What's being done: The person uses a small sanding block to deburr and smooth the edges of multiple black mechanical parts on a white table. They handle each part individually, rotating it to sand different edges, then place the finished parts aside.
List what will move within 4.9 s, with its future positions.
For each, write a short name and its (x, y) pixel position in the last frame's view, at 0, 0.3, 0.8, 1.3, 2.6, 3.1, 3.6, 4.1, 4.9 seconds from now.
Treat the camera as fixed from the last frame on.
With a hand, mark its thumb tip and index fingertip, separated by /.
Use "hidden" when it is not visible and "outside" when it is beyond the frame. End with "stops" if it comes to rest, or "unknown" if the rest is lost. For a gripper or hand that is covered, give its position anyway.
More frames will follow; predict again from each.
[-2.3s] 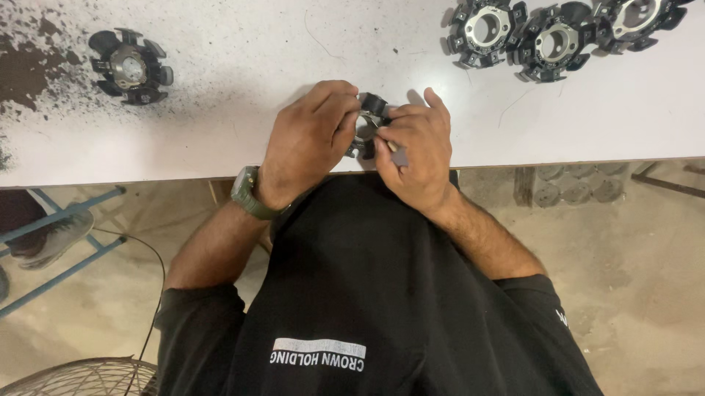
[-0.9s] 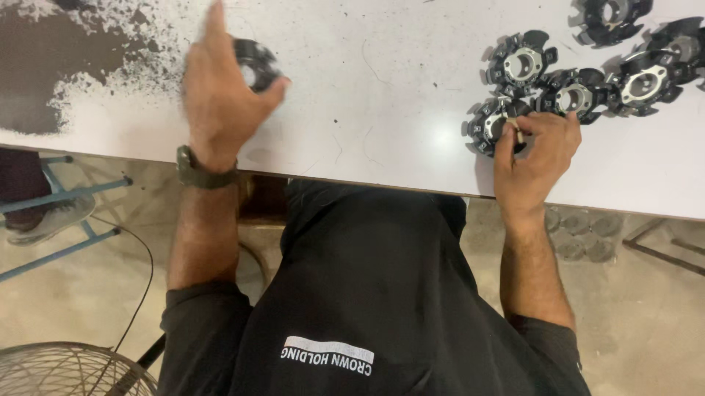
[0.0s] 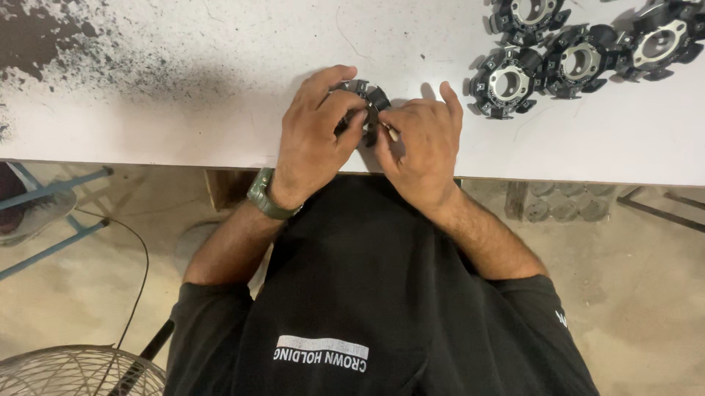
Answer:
small blade tool with taped grip: (390, 131) (386, 132) (387, 130) (400, 131) (381, 126) (380, 127) (376, 129) (415, 122) (411, 127)
black stator ring with metal hub: (507, 82) (507, 82) (507, 82) (507, 82) (507, 82) (507, 82) (507, 82) (507, 82) (677, 55)
black stator ring with metal hub: (358, 111) (357, 113) (357, 113) (354, 116) (359, 115) (362, 116) (360, 118) (370, 123) (504, 14)
left hand: (360, 116)/(355, 107) (365, 121)/(359, 114) (361, 111)/(354, 113) (338, 109)/(325, 102) (345, 108)/(344, 102) (350, 107)/(342, 107) (336, 119)/(338, 109) (379, 152)/(365, 83) (507, 63)/outside
right hand: (381, 126)/(385, 116) (378, 127)/(381, 118) (379, 127)/(383, 118) (391, 124)/(398, 117) (371, 124)/(375, 117) (371, 126)/(375, 120) (370, 125)/(373, 121) (408, 131)/(412, 122) (578, 87)/(629, 56)

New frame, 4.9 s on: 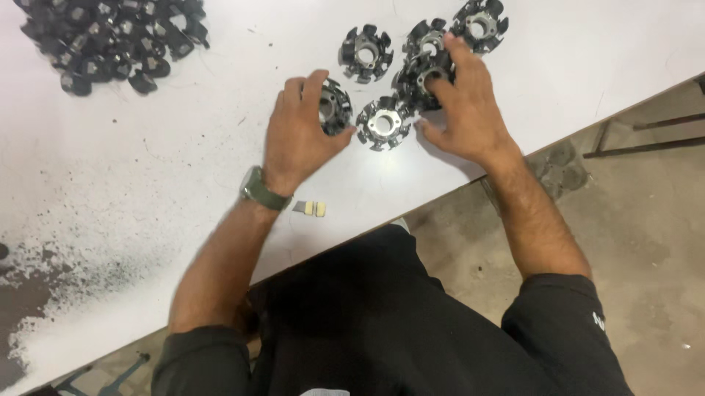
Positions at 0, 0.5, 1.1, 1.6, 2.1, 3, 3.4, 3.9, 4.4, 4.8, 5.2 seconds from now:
small blade tool with taped grip: (311, 208) (311, 208) (311, 208) (311, 208) (311, 208) (348, 50) (193, 319) (311, 184) (328, 187) (296, 210) (285, 206)
black stator ring with metal hub: (431, 79) (543, 2) outside outside outside hidden hidden hidden hidden hidden hidden
black stator ring with metal hub: (326, 108) (388, 126) (550, 40) outside outside hidden hidden hidden hidden hidden hidden
black stator ring with metal hub: (366, 54) (366, 54) (370, 52) (473, 10) hidden hidden hidden hidden hidden hidden hidden
black stator ring with metal hub: (430, 46) (430, 46) (430, 46) (509, 5) hidden hidden hidden hidden hidden hidden hidden
small black coil bobbin: hidden hidden hidden hidden hidden outside outside (124, 229) (235, 203) (269, 228) (286, 220)
left hand: (353, 131)/(328, 72) (401, 160)/(396, 97) (407, 82)/outside (491, 36)/outside (551, 20)/outside (277, 189)/(280, 150) outside (224, 190)/(200, 160) (236, 220)/(211, 202) (256, 239)/(255, 219) (260, 232)/(264, 212)
right hand: (419, 117)/(431, 83) (470, 42)/(501, 18) (539, 53)/(573, 34) (540, 76)/(553, 75) (539, 75)/(551, 79) (331, 37)/(330, 5) (195, 325)/(202, 312) (315, 188)/(319, 185) (332, 192)/(334, 179) (313, 219)/(301, 215) (283, 235)/(282, 215)

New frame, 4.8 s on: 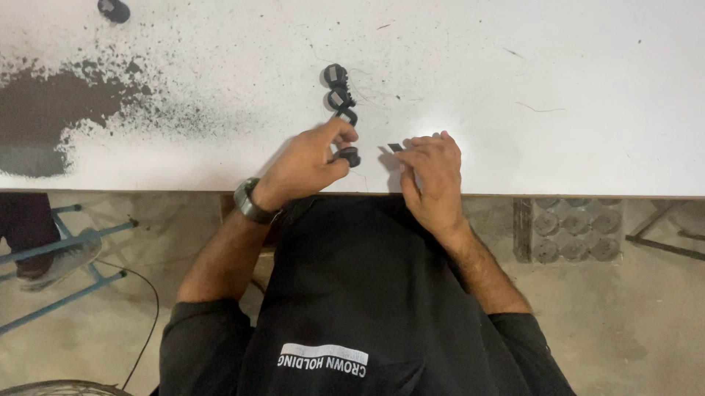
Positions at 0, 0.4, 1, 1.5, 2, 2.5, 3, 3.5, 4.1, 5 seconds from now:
small blade tool with taped grip: (398, 151) (386, 142) (383, 170) (380, 193) (379, 194) (377, 201) (383, 190) (388, 159) (386, 158) (386, 164)
small black coil bobbin: (347, 157) (368, 158) (375, 168) (376, 172) (375, 174) (373, 175) (372, 174) (371, 174) (371, 177) (371, 181)
small black coil bobbin: (346, 116) (346, 116) (346, 116) (346, 116) (346, 116) (346, 116) (346, 116) (347, 135) (341, 138) (341, 138)
left hand: (341, 161)/(349, 140) (355, 154)/(367, 136) (359, 180)/(361, 171) (358, 186)/(356, 178) (365, 187)/(363, 182) (357, 181)/(356, 178) (351, 176)/(348, 168) (341, 140)/(337, 138) (358, 172)/(359, 165) (360, 184)/(357, 178)
right hand: (405, 169)/(399, 158) (365, 170)/(377, 150) (370, 179)/(387, 165) (380, 191)/(384, 184) (377, 193)/(379, 188) (375, 199)/(377, 201) (387, 196)/(378, 193) (369, 186)/(380, 166) (372, 187)/(378, 168) (369, 193)/(377, 173)

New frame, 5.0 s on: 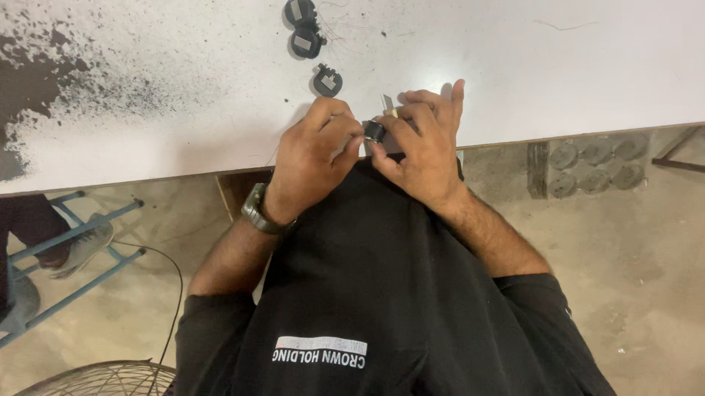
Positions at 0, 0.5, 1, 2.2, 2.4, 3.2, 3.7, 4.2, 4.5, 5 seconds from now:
small blade tool with taped grip: (390, 109) (386, 112) (388, 111) (395, 107) (397, 107) (393, 152) (406, 141) stops
small black coil bobbin: (373, 131) (369, 133) (370, 131) (375, 129) (379, 127) (384, 123) (393, 120) stops
left hand: (360, 138)/(355, 131) (355, 141)/(350, 136) (354, 133)/(351, 124) (352, 133)/(347, 122) (364, 130)/(357, 120) (369, 129)/(363, 121) (382, 134)/(380, 117) stops
right hand: (372, 146)/(380, 122) (368, 149)/(376, 125) (366, 145)/(379, 124) (374, 143)/(384, 121) (377, 141)/(388, 119) (390, 155)/(398, 148) (403, 144)/(412, 137) stops

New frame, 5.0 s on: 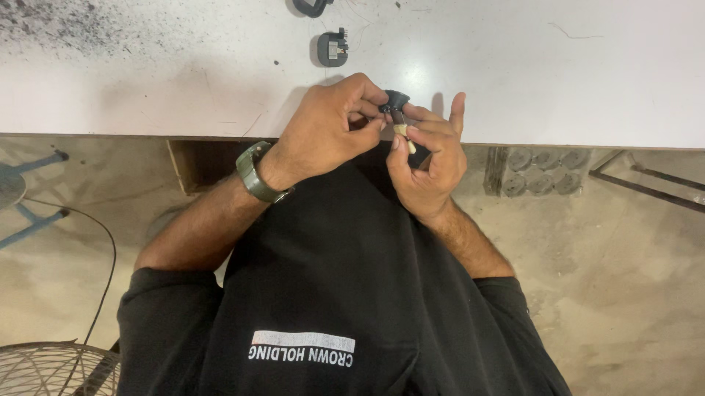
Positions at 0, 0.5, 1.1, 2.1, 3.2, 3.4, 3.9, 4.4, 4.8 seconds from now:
small blade tool with taped grip: (402, 130) (402, 130) (402, 131) (401, 130) (403, 125) (428, 110) (390, 82) (373, 69) (372, 69)
small black coil bobbin: (393, 103) (392, 105) (392, 103) (394, 103) (394, 105) (417, 81) (449, 38) stops
small black coil bobbin: (333, 48) (333, 48) (333, 48) (333, 48) (333, 48) (333, 48) (343, 72) (351, 89) (346, 88)
left hand: (381, 120)/(381, 100) (382, 126)/(380, 103) (375, 126)/(377, 101) (374, 131)/(378, 100) (373, 133)/(381, 97) (363, 123)/(367, 81) (350, 82)/(345, 55) (324, 132)/(321, 122) (338, 122)/(327, 97)
right hand: (400, 132)/(410, 131) (399, 129)/(407, 128) (398, 132)/(409, 130) (399, 127)/(404, 126) (404, 129)/(410, 126) (427, 113)/(431, 110) (369, 123)/(379, 95) (346, 108)/(365, 86) (347, 107)/(366, 81)

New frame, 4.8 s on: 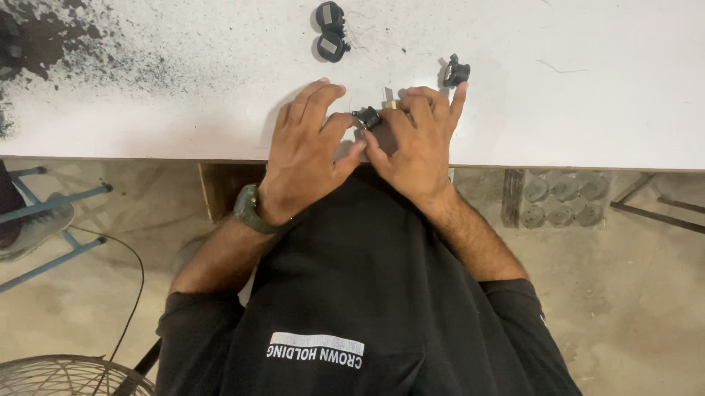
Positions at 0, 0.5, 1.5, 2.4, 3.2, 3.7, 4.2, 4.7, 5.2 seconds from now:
small blade tool with taped grip: (389, 102) (382, 149) (383, 153) (405, 98) (382, 118) (367, 119) (374, 127) stops
small black coil bobbin: (367, 118) (371, 120) (369, 122) (371, 113) (371, 141) (348, 137) (352, 143) stops
left hand: (359, 148)/(350, 126) (359, 140)/(357, 131) (357, 130)/(355, 130) (360, 126)/(366, 91) (365, 147)/(359, 140) (335, 144)/(333, 137) (337, 149)/(335, 141) (335, 151)/(334, 145) (345, 147)/(346, 142)
right hand: (367, 136)/(384, 113) (379, 150)/(382, 142) (378, 150)/(382, 146) (396, 137)/(397, 109) (367, 155)/(379, 131) (348, 153)/(360, 129) (355, 159)/(363, 137) stops

